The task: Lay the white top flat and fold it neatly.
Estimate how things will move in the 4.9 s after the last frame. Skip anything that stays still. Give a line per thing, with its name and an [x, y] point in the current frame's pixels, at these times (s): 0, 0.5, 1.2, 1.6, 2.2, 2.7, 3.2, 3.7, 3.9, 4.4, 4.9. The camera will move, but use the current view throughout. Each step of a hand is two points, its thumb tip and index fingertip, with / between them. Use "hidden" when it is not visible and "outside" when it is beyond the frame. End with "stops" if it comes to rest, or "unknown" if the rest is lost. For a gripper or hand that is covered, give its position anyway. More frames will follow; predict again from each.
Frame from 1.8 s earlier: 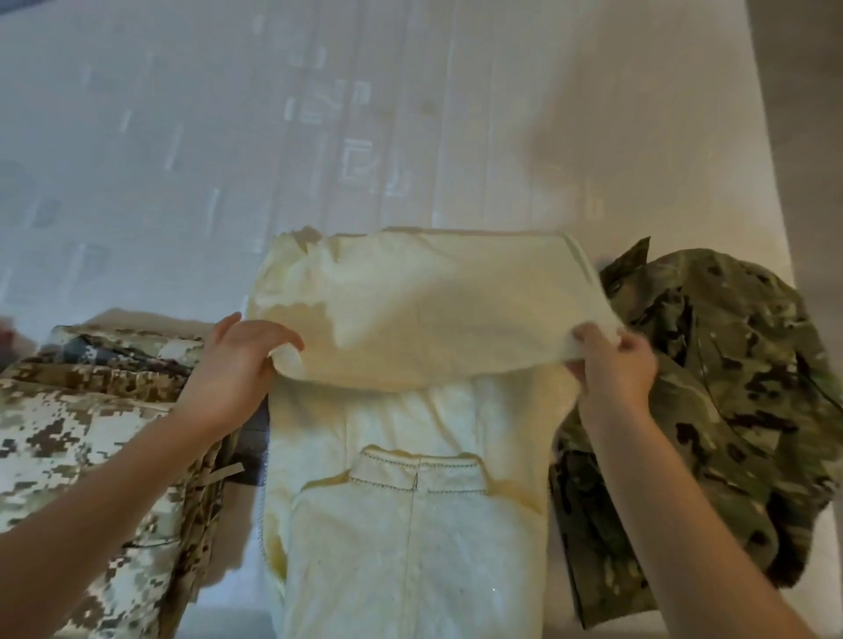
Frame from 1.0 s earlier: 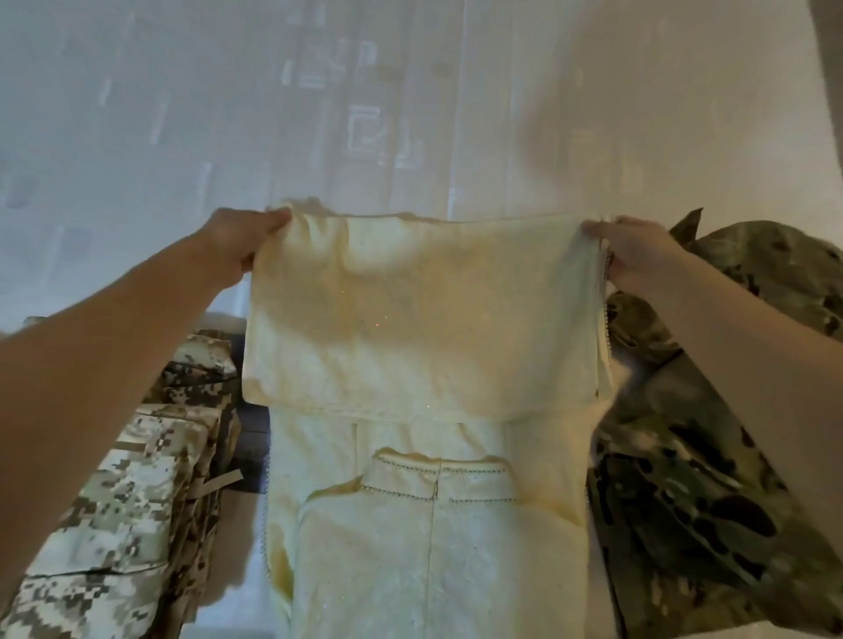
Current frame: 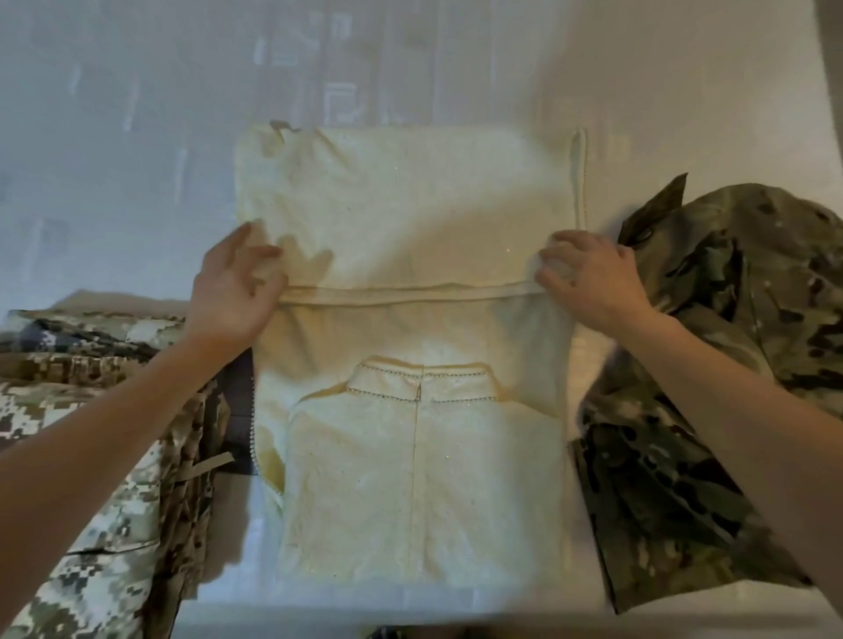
cream-white top: [415, 349] [413, 360] [413, 366] [408, 370] [414, 374] [408, 381] [407, 362] [393, 540] [393, 399] [393, 339] [421, 330]
left hand: [282, 271]/[277, 249] [247, 230]/[245, 244] [258, 259]/[244, 255] [267, 291]/[232, 252] [350, 430]/[334, 404] [361, 533]/[371, 482] [289, 543]/[320, 480] [262, 518]/[272, 491] [263, 285]/[239, 256] [281, 319]/[226, 283] [315, 322]/[253, 335]
right hand: [537, 268]/[542, 246] [553, 238]/[561, 243] [573, 241]/[587, 229] [568, 285]/[590, 267] [509, 435]/[515, 420] [490, 532]/[489, 488] [529, 547]/[514, 500] [587, 546]/[585, 497] [544, 283]/[570, 258] [526, 329]/[581, 308] [454, 331]/[483, 278]

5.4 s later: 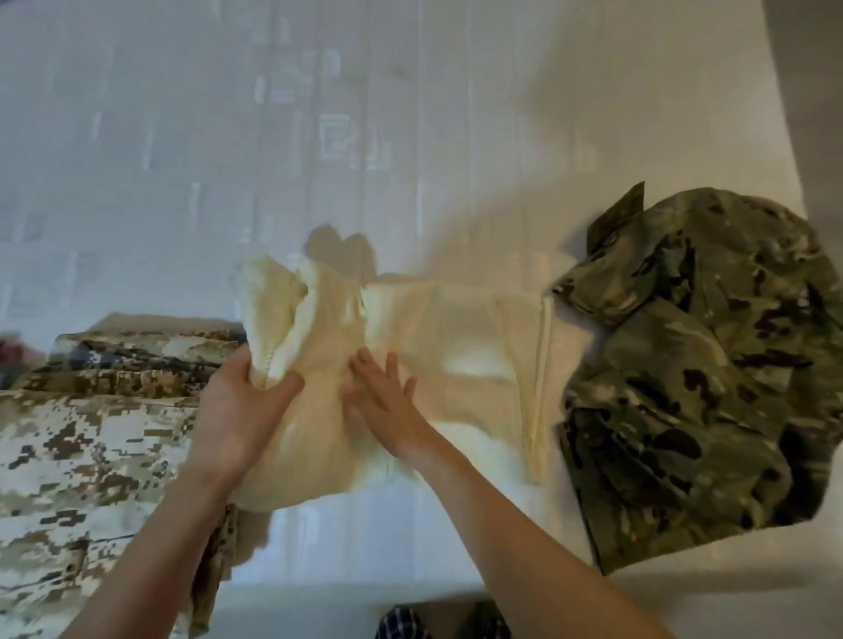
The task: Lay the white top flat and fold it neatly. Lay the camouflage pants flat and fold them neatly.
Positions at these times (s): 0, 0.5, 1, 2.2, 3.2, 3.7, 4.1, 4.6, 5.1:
cream-white top: [395, 382] [483, 407] [466, 394] [405, 410] stops
green camouflage pants: [698, 369] [698, 369] [698, 369] [704, 371] outside hidden hidden hidden hidden
left hand: [297, 372]/[284, 354] [433, 417]/[403, 372] [419, 390]/[388, 383] [749, 455]/[683, 447] unknown
right hand: [345, 383]/[354, 355] [519, 378]/[545, 377] [516, 353]/[548, 352] [765, 552]/[721, 506] unknown

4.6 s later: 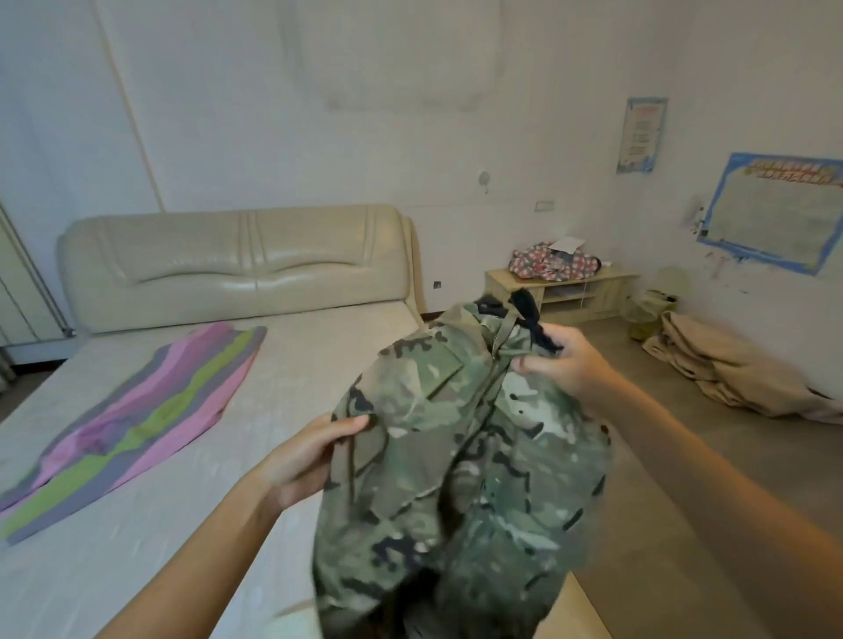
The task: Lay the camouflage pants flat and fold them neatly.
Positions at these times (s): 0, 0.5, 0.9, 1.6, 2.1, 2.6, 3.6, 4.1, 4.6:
green camouflage pants: [454, 474] [533, 479] [526, 497] [462, 513] [461, 494] [410, 311] [431, 565] [440, 565] [445, 563]
left hand: [376, 425]/[395, 414] [470, 400]/[490, 346] [467, 384]/[479, 384] [371, 375]/[369, 356] [365, 365]/[370, 348] [336, 214]/[338, 201] outside outside [391, 599]/[397, 606]
right hand: [510, 366]/[511, 357] [520, 364]/[515, 360] [584, 430]/[545, 370] [586, 437]/[579, 394] [551, 369]/[545, 350] [504, 234]/[503, 223] outside outside/[546, 633] outside

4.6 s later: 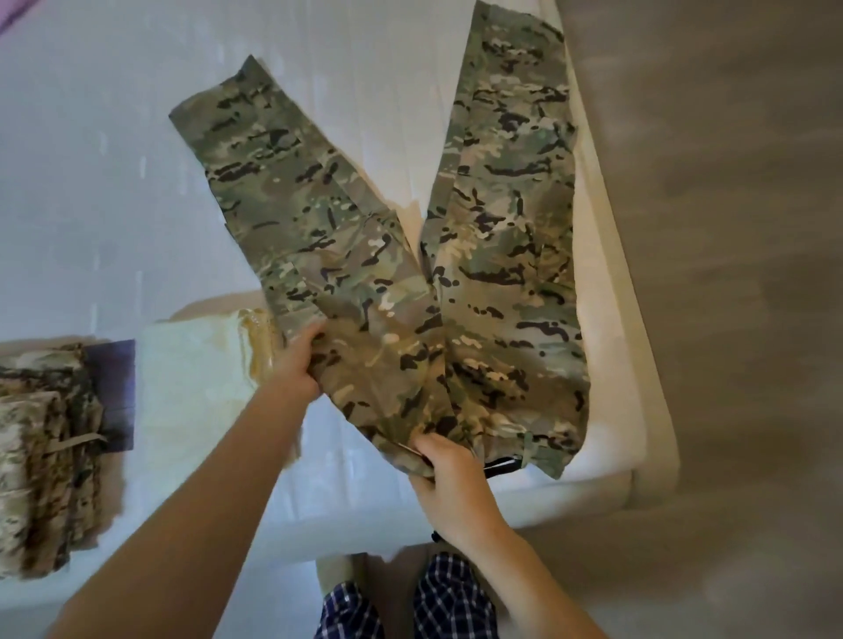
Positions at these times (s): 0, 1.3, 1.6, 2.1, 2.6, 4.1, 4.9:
green camouflage pants: [432, 283] [474, 326] [477, 335] [478, 330] [491, 318] [464, 344] [398, 308]
left hand: [333, 322]/[344, 331] [421, 462]/[405, 458] [372, 373]/[353, 364] [390, 232]/[372, 222] [523, 142]/[504, 86] [400, 324]/[383, 321] [318, 281]/[308, 273]
right hand: [413, 458]/[399, 451] [518, 484]/[519, 476] [527, 416]/[549, 407] [510, 320]/[537, 293] [528, 325]/[532, 324] [551, 272]/[569, 279] [445, 123]/[490, 91]

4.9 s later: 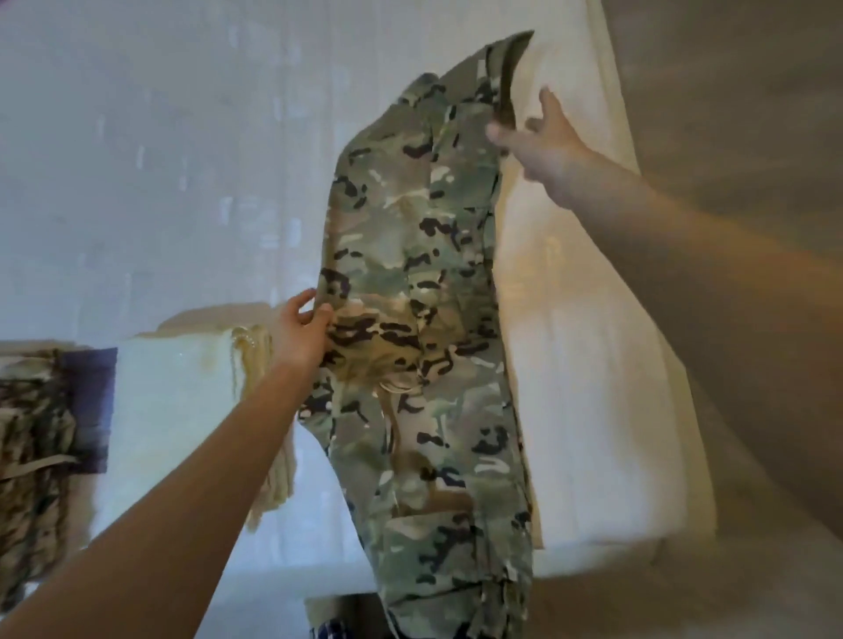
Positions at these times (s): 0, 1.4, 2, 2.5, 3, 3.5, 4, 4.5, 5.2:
green camouflage pants: [415, 336] [415, 335] [413, 276] [419, 286] [442, 384] [441, 367] [432, 340] [428, 290] [460, 251]
left hand: [326, 299]/[315, 288] [380, 560]/[379, 568] [354, 380]/[345, 357] [349, 430]/[343, 448] [354, 396]/[337, 386] [399, 218]/[397, 227] [396, 215]/[397, 224] [414, 136]/[414, 140] [465, 198]/[482, 185]
right hand: [487, 129]/[540, 94] [489, 556]/[493, 547] [478, 361]/[501, 342] [511, 421]/[519, 433] [529, 363]/[553, 355] [461, 214]/[481, 206] [464, 212]/[472, 206] [546, 214]/[568, 192] [541, 220]/[564, 195]

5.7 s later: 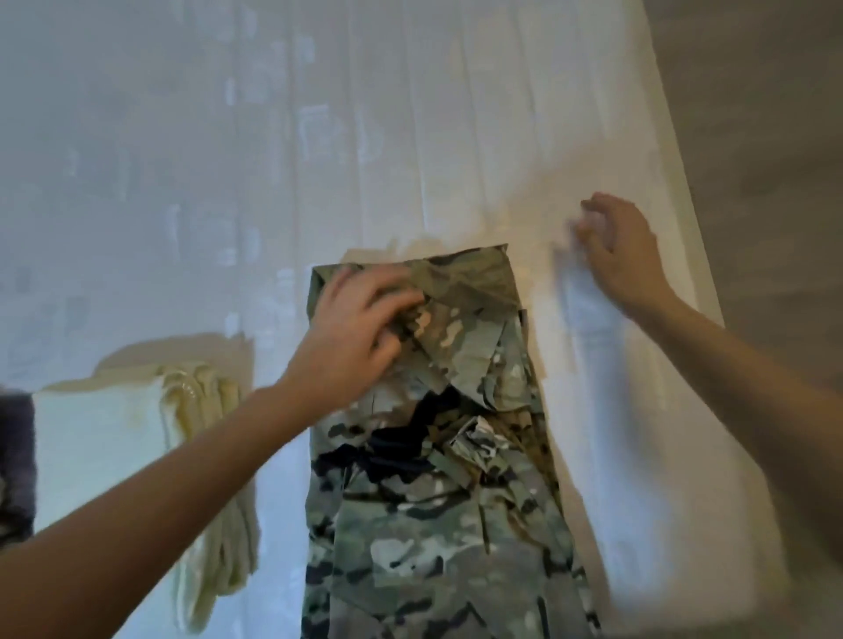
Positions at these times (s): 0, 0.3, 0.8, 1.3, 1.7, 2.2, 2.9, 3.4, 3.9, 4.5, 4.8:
green camouflage pants: [428, 441] [431, 471] [425, 460] [413, 444] [419, 404] [423, 419] [424, 383] [414, 272] [411, 308] [410, 303] [409, 321]
left hand: [395, 331]/[418, 293] [419, 297]/[417, 258] [379, 276]/[383, 260] [363, 248]/[384, 220] [273, 129]/[276, 95] [358, 314]/[360, 266] [353, 245]/[318, 213] [398, 157]/[418, 150] [375, 143]/[362, 148] [375, 132]/[344, 50] [452, 209]/[470, 200]
right hand: [580, 216]/[583, 202] [458, 352]/[494, 316] [461, 275]/[474, 158] [459, 249]/[468, 233] [527, 81]/[520, 65] [467, 351]/[461, 297] [514, 270]/[539, 207] [500, 274]/[514, 199] stops

